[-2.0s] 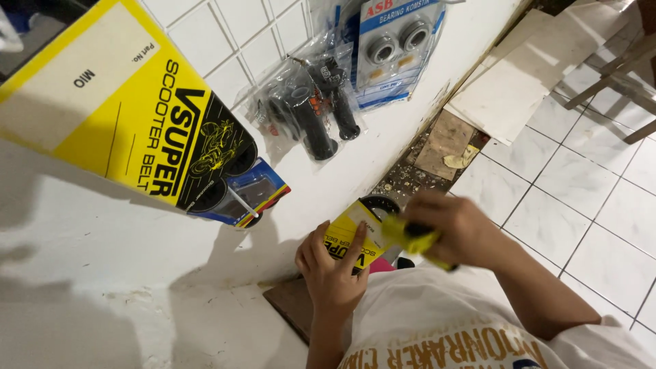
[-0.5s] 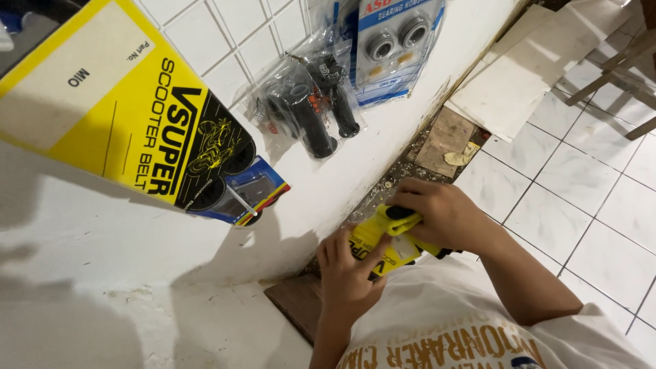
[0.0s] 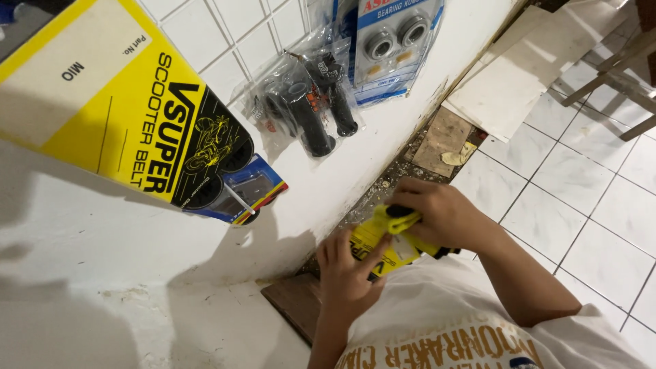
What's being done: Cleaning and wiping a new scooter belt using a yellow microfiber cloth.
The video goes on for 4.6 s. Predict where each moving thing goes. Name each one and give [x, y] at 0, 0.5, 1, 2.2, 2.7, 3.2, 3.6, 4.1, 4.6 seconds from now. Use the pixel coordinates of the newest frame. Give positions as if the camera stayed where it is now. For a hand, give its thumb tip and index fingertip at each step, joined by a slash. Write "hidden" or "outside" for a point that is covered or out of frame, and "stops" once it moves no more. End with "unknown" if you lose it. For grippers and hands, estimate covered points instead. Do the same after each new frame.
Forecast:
black scooter belt in yellow sleeve: [381, 247] [379, 242] [376, 239] [349, 224] [340, 222] [342, 219] [363, 209] [388, 226] [378, 219]
yellow microfiber cloth: [406, 224] [410, 216] [416, 210] [397, 210] [385, 241] [393, 214] [402, 188] [413, 196] [436, 199]
left hand: [383, 274]/[388, 236] [383, 269]/[389, 231] [376, 268]/[383, 231] [359, 253]/[351, 215] [358, 243]/[341, 210] [361, 245]/[346, 208] [368, 240]/[371, 199] [386, 253]/[398, 210] [376, 253]/[396, 214]
right hand: [407, 229]/[388, 207] [412, 221]/[395, 195] [418, 208]/[408, 184] [399, 215]/[387, 188] [382, 226]/[373, 212] [392, 236]/[381, 208] [411, 189]/[404, 156] [423, 201]/[404, 174] [441, 204]/[417, 183]

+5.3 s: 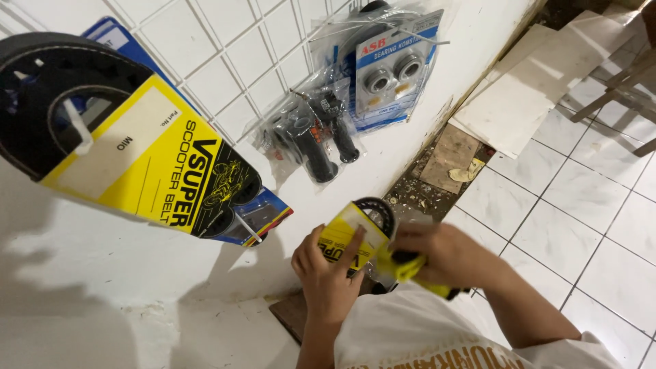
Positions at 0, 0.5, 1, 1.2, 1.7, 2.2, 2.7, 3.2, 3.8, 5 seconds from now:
black scooter belt in yellow sleeve: [352, 237] [344, 235] [356, 235] [368, 247] [376, 264] [375, 266] [370, 257] [369, 260] [370, 263] [352, 252]
yellow microfiber cloth: [407, 269] [400, 240] [423, 217] [378, 272] [389, 239] [382, 260] [370, 289] [396, 241] [395, 238] [379, 277]
left hand: [363, 265]/[362, 230] [361, 263]/[356, 230] [373, 266]/[347, 229] [360, 272]/[359, 244] [345, 267]/[379, 249] [346, 267]/[380, 255] [348, 264]/[370, 251] [335, 264]/[365, 244] [338, 267]/[367, 250] [318, 260]/[352, 241]
right hand: [406, 275]/[394, 245] [401, 258]/[389, 228] [425, 212]/[424, 189] [380, 273]/[383, 244] [374, 259]/[381, 228] [378, 255]/[387, 223] [372, 290]/[365, 268] [394, 231]/[399, 204] [380, 252]/[385, 228] [378, 277]/[387, 249]

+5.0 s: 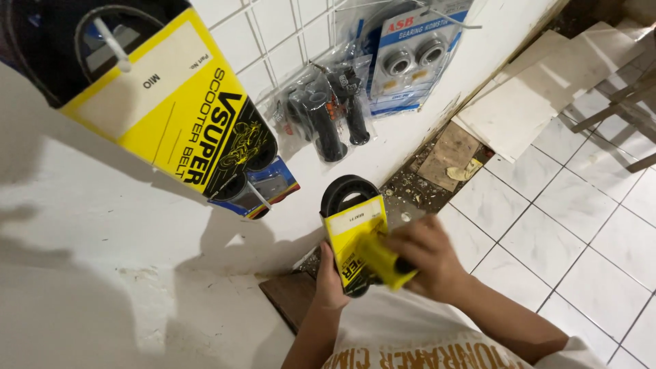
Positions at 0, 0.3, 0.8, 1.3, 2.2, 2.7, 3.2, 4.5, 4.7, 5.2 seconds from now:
black scooter belt in yellow sleeve: [356, 237] [370, 244] [376, 250] [368, 239] [349, 235] [340, 232] stops
yellow microfiber cloth: [385, 261] [390, 251] [391, 234] [368, 284] [395, 241] [381, 288] [394, 269] [399, 276] [408, 256] [411, 253]
left hand: [321, 242]/[356, 226] [339, 254]/[372, 237] [350, 254]/[375, 241] [334, 251]/[369, 239] [316, 249]/[345, 225] [308, 249]/[345, 215] [311, 244]/[344, 211] [315, 250]/[343, 217] stops
right hand: [384, 262]/[395, 234] [390, 255]/[405, 222] [376, 257]/[384, 227] [370, 274]/[371, 245] [385, 254]/[389, 230] [392, 288]/[385, 253] [391, 285]/[385, 261] [395, 270]/[393, 245] [402, 271]/[395, 244] [405, 251]/[403, 228]

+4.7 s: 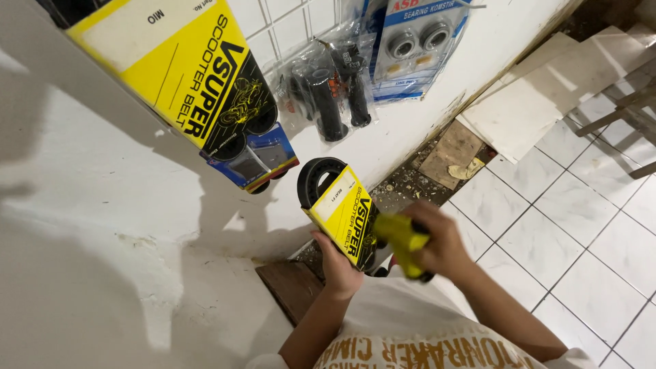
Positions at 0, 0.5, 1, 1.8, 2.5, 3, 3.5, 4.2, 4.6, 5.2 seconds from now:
black scooter belt in yellow sleeve: [343, 215] [341, 215] [345, 215] [355, 218] [366, 241] [365, 258] [376, 289] [380, 281] [373, 267] [369, 256]
yellow microfiber cloth: [404, 242] [407, 241] [393, 261] [434, 269] [408, 256] [406, 258] [418, 245] [416, 239] [423, 242] [399, 243]
left hand: [312, 231]/[341, 202] [310, 233]/[339, 202] [312, 233]/[346, 203] [330, 221]/[353, 206] [343, 219]/[366, 214] [346, 227]/[365, 232] [379, 255]/[383, 248] [380, 252]/[374, 251] [361, 233]/[368, 248] [356, 224]/[381, 238]
right hand: [397, 256]/[392, 230] [401, 238]/[401, 215] [399, 262]/[393, 229] [432, 272]/[418, 246] [392, 271]/[393, 240] [393, 260]/[397, 225] [401, 237]/[384, 214] [403, 233]/[387, 211] [413, 245]/[405, 230] [381, 257]/[392, 228]

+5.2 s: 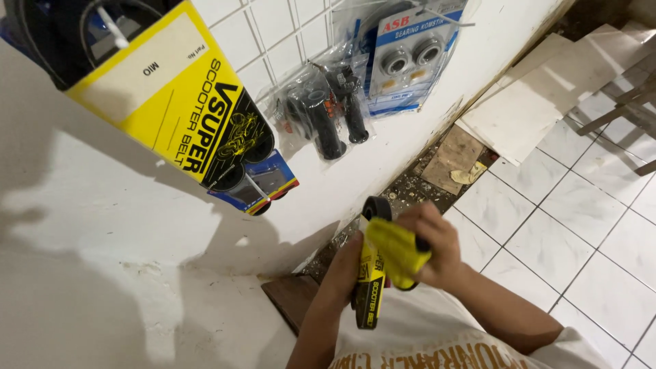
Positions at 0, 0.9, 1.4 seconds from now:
yellow microfiber cloth: [398, 251] [396, 251] [407, 228]
right hand: [381, 267]/[391, 237] [383, 277]/[390, 251] [399, 241]/[396, 219]

